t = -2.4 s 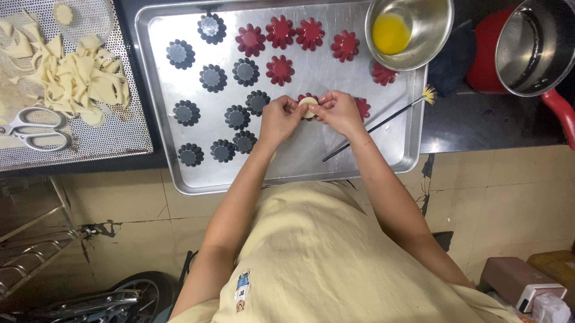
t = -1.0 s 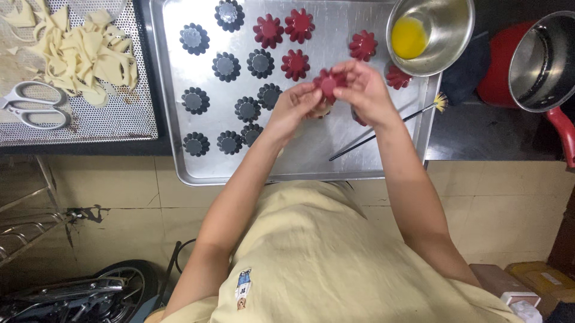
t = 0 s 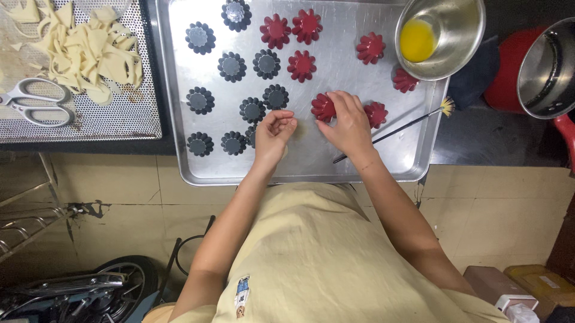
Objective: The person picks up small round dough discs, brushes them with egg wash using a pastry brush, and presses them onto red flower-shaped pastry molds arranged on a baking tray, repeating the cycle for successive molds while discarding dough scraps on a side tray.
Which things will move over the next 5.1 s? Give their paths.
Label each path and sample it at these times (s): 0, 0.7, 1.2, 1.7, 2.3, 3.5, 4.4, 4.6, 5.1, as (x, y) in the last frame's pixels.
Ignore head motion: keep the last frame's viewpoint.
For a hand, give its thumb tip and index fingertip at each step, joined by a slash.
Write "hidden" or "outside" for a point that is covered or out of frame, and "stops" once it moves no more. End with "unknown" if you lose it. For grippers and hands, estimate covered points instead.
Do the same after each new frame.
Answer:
red flower-shaped mold: (324, 107) (325, 105) (324, 103) (324, 88) stops
red flower-shaped mold: (375, 114) (375, 114) (375, 114) (372, 117) (367, 115) (314, 126) stops
round dough disc: (296, 131) hidden hidden (297, 127) (301, 134) (313, 130) stops
left hand: (295, 122)/(292, 115) (326, 109)/(311, 104) (328, 105)/(312, 101) (291, 132)/(290, 123) (300, 135)/(299, 132) (308, 129)/(304, 129) (307, 128)/(302, 130) (305, 125)/(302, 130) (301, 123)/(301, 130)
right hand: (321, 122)/(330, 93) (326, 120)/(330, 97) (324, 118)/(329, 97) (367, 115)/(377, 101) (357, 127)/(376, 101) (319, 127)/(324, 128) (313, 128)/(325, 130) stops

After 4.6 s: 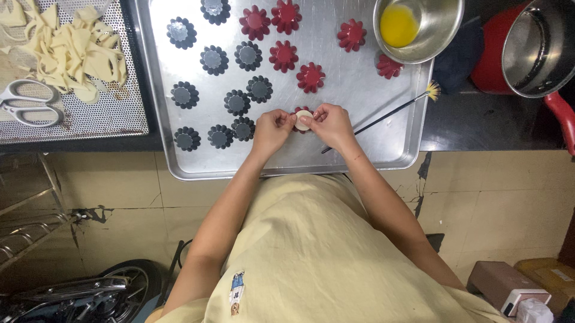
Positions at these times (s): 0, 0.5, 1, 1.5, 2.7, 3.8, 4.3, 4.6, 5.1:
red flower-shaped mold: (351, 35) (351, 35) (348, 33) (345, 93) (351, 112) (301, 120) stops
left hand: (294, 116)/(291, 121) (290, 114)/(290, 121) (307, 119)/(291, 127) (286, 119)/(282, 129) (302, 118)/(290, 122) (280, 107)/(283, 115) (302, 120)/(288, 125) (303, 122)/(292, 124) (307, 125)/(293, 116)
right hand: (301, 121)/(314, 121) (300, 119)/(315, 121) (334, 55)/(354, 21) (341, 106)/(348, 81) (361, 99)/(344, 100) (298, 136)/(306, 105) (301, 135)/(305, 108) (304, 132)/(304, 112) (306, 131)/(305, 111)

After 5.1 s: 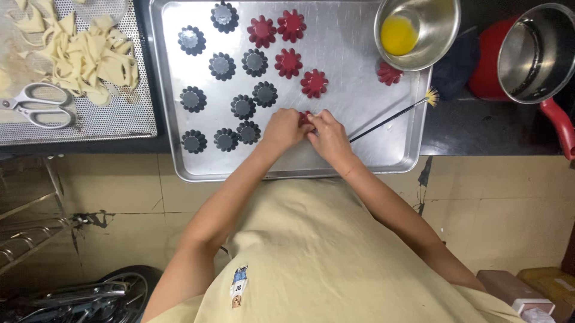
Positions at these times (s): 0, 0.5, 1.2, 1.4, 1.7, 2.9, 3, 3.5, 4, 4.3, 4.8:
red flower-shaped mold: (314, 83) (314, 83) (314, 83) (314, 84) (313, 86) (338, 58) stops
red flower-shaped mold: (305, 119) (305, 125) (311, 123) (315, 124) (315, 124) (318, 125) (321, 121) (306, 127) stops
red flower-shaped mold: (287, 63) (287, 63) (287, 63) (287, 63) (287, 63) (287, 63) (287, 63) (291, 74) (291, 91) stops
red flower-shaped mold: (389, 73) (389, 73) (389, 73) (389, 73) (389, 73) (374, 85) (372, 90) (348, 83) stops
black-handled pastry brush: (382, 124) (382, 124) (382, 124) (382, 124) (382, 124) (382, 124) (382, 124) (382, 124) (398, 118) (446, 92) (311, 125)
left hand: (310, 128)/(296, 120) (296, 135)/(300, 121) (304, 134)/(298, 126) (306, 102)/(302, 88) (303, 96)/(310, 80) (308, 142)/(321, 119) (310, 131)/(326, 113) (285, 82)/(289, 59) (265, 155)/(267, 141) (266, 155)/(268, 140) (272, 144)/(269, 143)
right hand: (309, 134)/(309, 115) (307, 137)/(308, 118) (326, 121)/(319, 108) (326, 101)/(328, 81) (319, 97)/(317, 79) (364, 96)/(382, 73) (364, 103)/(379, 81) (338, 134)/(339, 112) (409, 118)/(408, 111) (408, 108)/(409, 110) (303, 138)/(304, 118)

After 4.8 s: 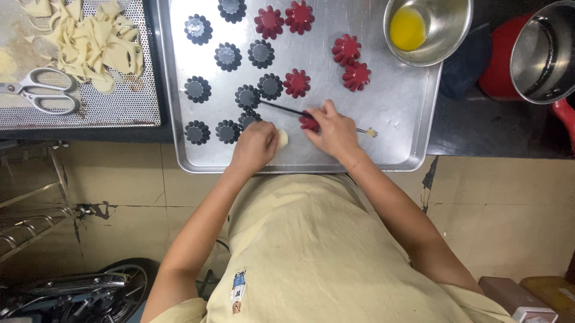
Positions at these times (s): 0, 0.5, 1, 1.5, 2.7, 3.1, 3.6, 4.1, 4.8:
red flower-shaped mold: (309, 121) (372, 108) stops
black-handled pastry brush: (316, 117) (346, 101) (371, 92) (366, 92) (528, 85) (470, 65) (431, 97) (402, 142) (365, 147)
round dough disc: (280, 139) (318, 123) (329, 114) (328, 117) (334, 117) stops
round dough disc: hidden hidden hidden (328, 117) (314, 147) (320, 146) stops
left hand: (276, 136)/(273, 135) (312, 119)/(311, 120) (298, 126)/(299, 117) (327, 123)/(326, 117) (314, 146)/(311, 145) (309, 143)/(305, 134) (297, 126)/(296, 122) (305, 117)/(304, 114) (279, 132)/(276, 130)
right hand: (307, 131)/(309, 111) (323, 134)/(324, 119) (340, 114)/(336, 115) (334, 117)/(332, 117) (491, 67)/(472, 73) (444, 50)/(442, 51) (433, 93)/(430, 94) (369, 130)/(369, 126) (335, 139)/(336, 137)

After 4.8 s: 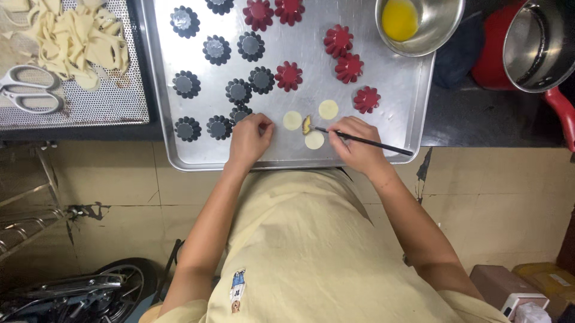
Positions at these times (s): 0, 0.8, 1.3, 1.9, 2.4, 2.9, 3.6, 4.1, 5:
black-handled pastry brush: (359, 140) (351, 158) (454, 66) (388, 164) (376, 179) (442, 150) (451, 61) (458, 103) (368, 140)
left hand: (271, 126)/(269, 124) (271, 124)/(268, 125) (273, 126)/(270, 126) (283, 130)/(279, 130) (287, 132)/(285, 132) (310, 140)/(308, 138) (320, 115)/(317, 109) (314, 121)/(323, 112) (285, 120)/(285, 112)
right hand: (329, 133)/(330, 130) (332, 152)/(325, 145) (444, 62)/(441, 58) (362, 154)/(360, 151) (356, 167)/(353, 164) (419, 133)/(414, 132) (439, 50)/(442, 50) (442, 86)/(446, 82) (354, 132)/(354, 127)

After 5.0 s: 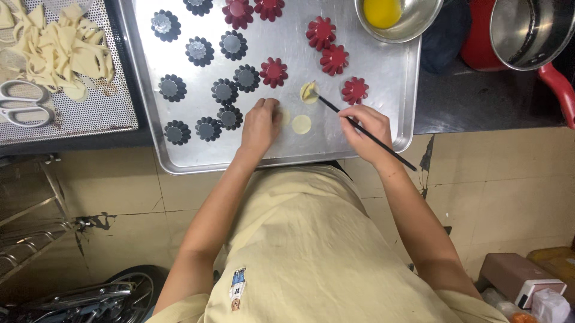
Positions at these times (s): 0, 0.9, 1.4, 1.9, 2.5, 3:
black-handled pastry brush: (361, 129) (381, 138) (335, 136) (339, 142) (360, 158) (446, 88)
left hand: (277, 115)/(276, 107) (278, 115)/(278, 111) (263, 115)/(261, 112) (263, 111)/(260, 110) (271, 117)/(267, 116) (269, 100)/(266, 79)
right hand: (346, 122)/(346, 116) (360, 126)/(360, 122) (318, 131)/(316, 125) (322, 135)/(320, 131) (342, 150)/(340, 146) (432, 71)/(428, 66)

